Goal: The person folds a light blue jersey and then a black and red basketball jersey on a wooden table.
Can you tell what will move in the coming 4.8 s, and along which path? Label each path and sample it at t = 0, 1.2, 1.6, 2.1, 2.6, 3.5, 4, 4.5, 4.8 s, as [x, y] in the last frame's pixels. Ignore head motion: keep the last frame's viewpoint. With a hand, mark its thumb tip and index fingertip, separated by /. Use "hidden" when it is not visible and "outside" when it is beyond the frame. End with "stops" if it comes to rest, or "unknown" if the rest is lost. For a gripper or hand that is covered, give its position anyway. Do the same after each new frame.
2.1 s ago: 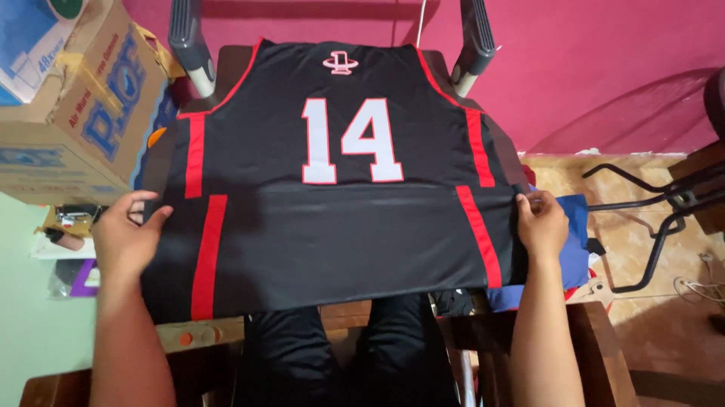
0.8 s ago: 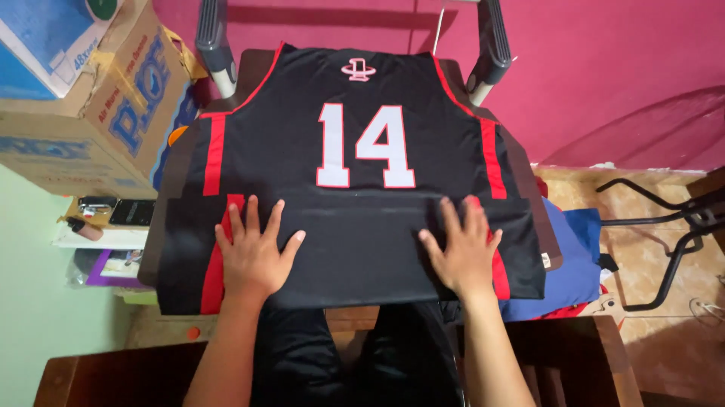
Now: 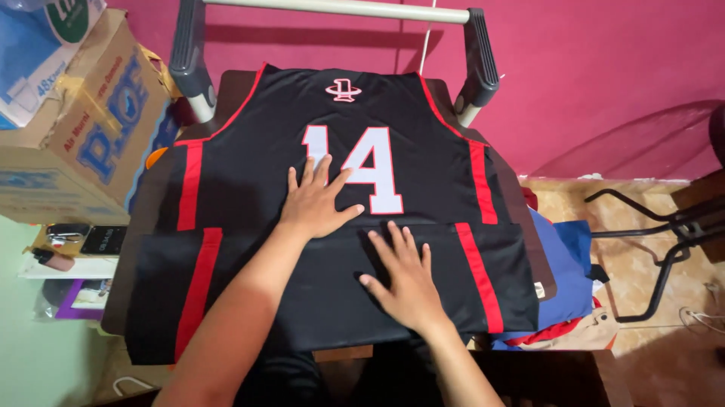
black and red basketball jersey: [334, 215] [326, 214] [313, 216] [303, 217] [306, 215] [308, 221] stops
left hand: [360, 208]/[349, 171] [465, 154]/[476, 160] [390, 135]/[410, 140] [353, 149]/[379, 146] [382, 170]/[375, 150] [389, 336]/[406, 328] [382, 328]/[391, 326] [387, 250]/[382, 207] [376, 221]/[366, 200]
right hand: [367, 277]/[375, 236] [524, 317]/[532, 317] [423, 330]/[421, 325] [388, 340]/[385, 336] [403, 351]/[392, 328] [455, 329]/[461, 329] [446, 329]/[463, 333] [407, 346]/[410, 317] [398, 346]/[399, 324]

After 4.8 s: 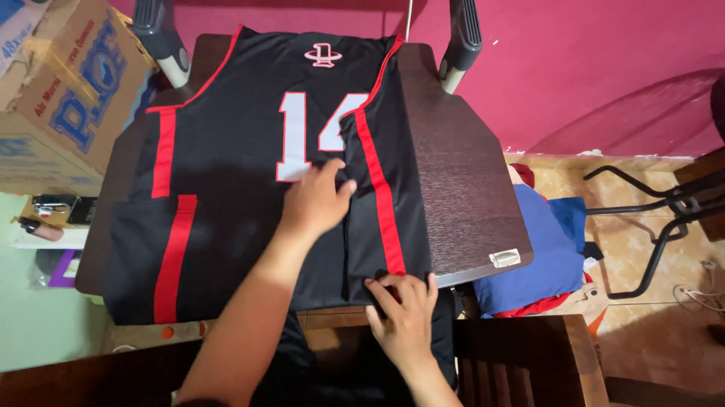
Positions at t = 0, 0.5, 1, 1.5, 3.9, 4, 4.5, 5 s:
black and red basketball jersey: [281, 181] [276, 180] [275, 175] [279, 177] [264, 164] [265, 161] [273, 160] [275, 166]
left hand: [351, 181]/[342, 161] [374, 99]/[380, 96] [370, 105]/[372, 95] [361, 199]/[346, 178] [382, 27]/[388, 14] [382, 28]/[382, 17] [394, 44]/[388, 28] [379, 21]/[378, 16]
right hand: [370, 304]/[370, 281] [412, 296]/[405, 283] [429, 297]/[425, 280] [420, 301]/[417, 287] unknown

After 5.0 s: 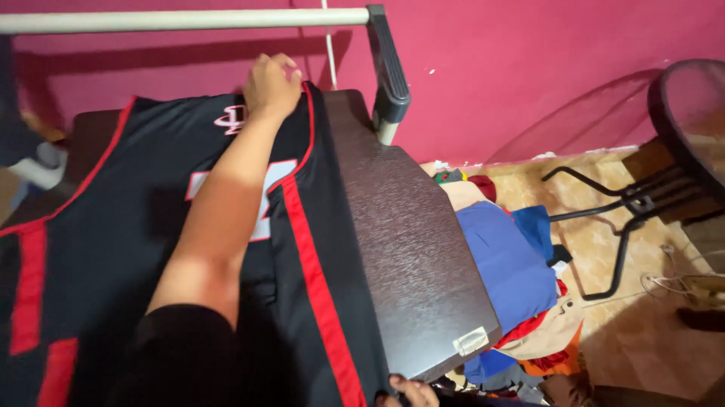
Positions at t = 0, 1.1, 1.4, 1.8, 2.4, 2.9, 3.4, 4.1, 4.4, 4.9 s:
black and red basketball jersey: [198, 254] [177, 297] [162, 303] [164, 308] [207, 283] [211, 285] [179, 306] [180, 316] [183, 316] [215, 281]
left hand: [298, 74]/[297, 68] outside outside outside outside outside outside outside outside [145, 217]/[179, 199]

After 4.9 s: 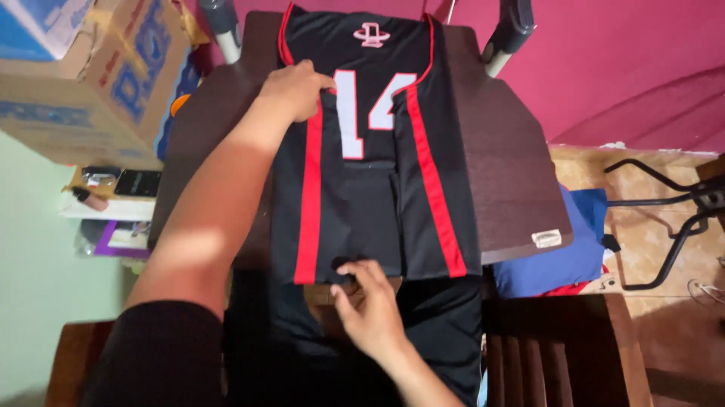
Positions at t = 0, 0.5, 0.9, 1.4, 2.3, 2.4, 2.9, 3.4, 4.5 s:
black and red basketball jersey: [372, 147] [375, 148] [375, 149] [375, 150] [373, 157] [372, 160] [371, 174] [367, 171] [369, 163]
left hand: [314, 97]/[336, 90] [335, 98]/[343, 95] [335, 95]/[340, 88] [293, 297]/[295, 296] [277, 279]/[284, 293] [276, 282]/[282, 300] [271, 304]/[241, 324] [266, 297]/[266, 298] [267, 81]/[290, 56]
right hand: [336, 288]/[337, 273] [354, 280]/[341, 272] [365, 275]/[351, 272] [444, 315]/[436, 315] [479, 268]/[485, 262] [478, 272]/[484, 265] [475, 295]/[481, 295] [472, 290]/[476, 289] [275, 11]/[297, 9]

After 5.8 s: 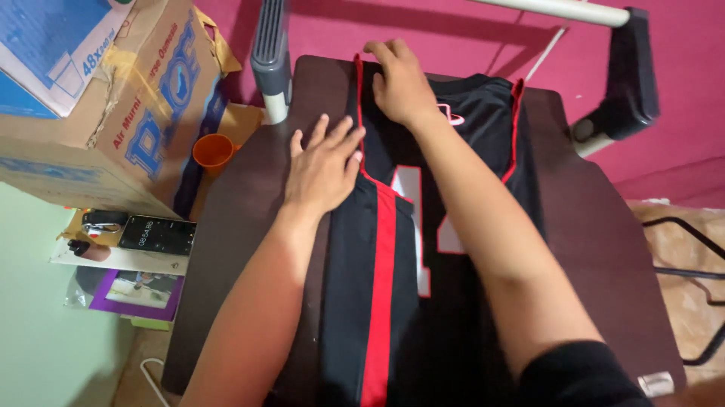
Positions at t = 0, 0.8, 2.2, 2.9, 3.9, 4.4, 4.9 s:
black and red basketball jersey: [436, 254] [448, 274] outside [458, 239] [453, 206] [461, 230] outside
left hand: [354, 154]/[360, 130] outside outside [395, 177]/[377, 153] [364, 229]/[355, 193] [344, 294]/[351, 286] outside
right hand: [386, 82]/[367, 54] [594, 406]/[576, 396] outside [597, 195]/[565, 191] [544, 219]/[559, 202] [552, 311]/[541, 302] outside

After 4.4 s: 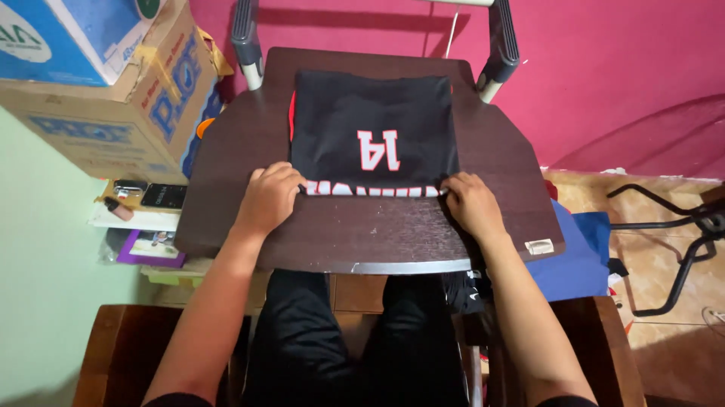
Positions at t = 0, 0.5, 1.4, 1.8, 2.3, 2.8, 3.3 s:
black and red basketball jersey: [374, 136] [381, 260] [375, 205] [375, 212] [378, 214] [374, 221] [378, 256]
left hand: [297, 189]/[303, 185] [264, 281]/[275, 274] [271, 233]/[254, 213] [275, 273]/[280, 283] [273, 264]/[276, 273] [301, 281]/[287, 266] [301, 293]/[295, 277]
right hand: [452, 196]/[444, 190] [524, 282]/[528, 285] [490, 231]/[497, 216] [495, 269]/[496, 270] [512, 255]/[524, 252] [463, 274]/[466, 259] [486, 294]/[507, 268]

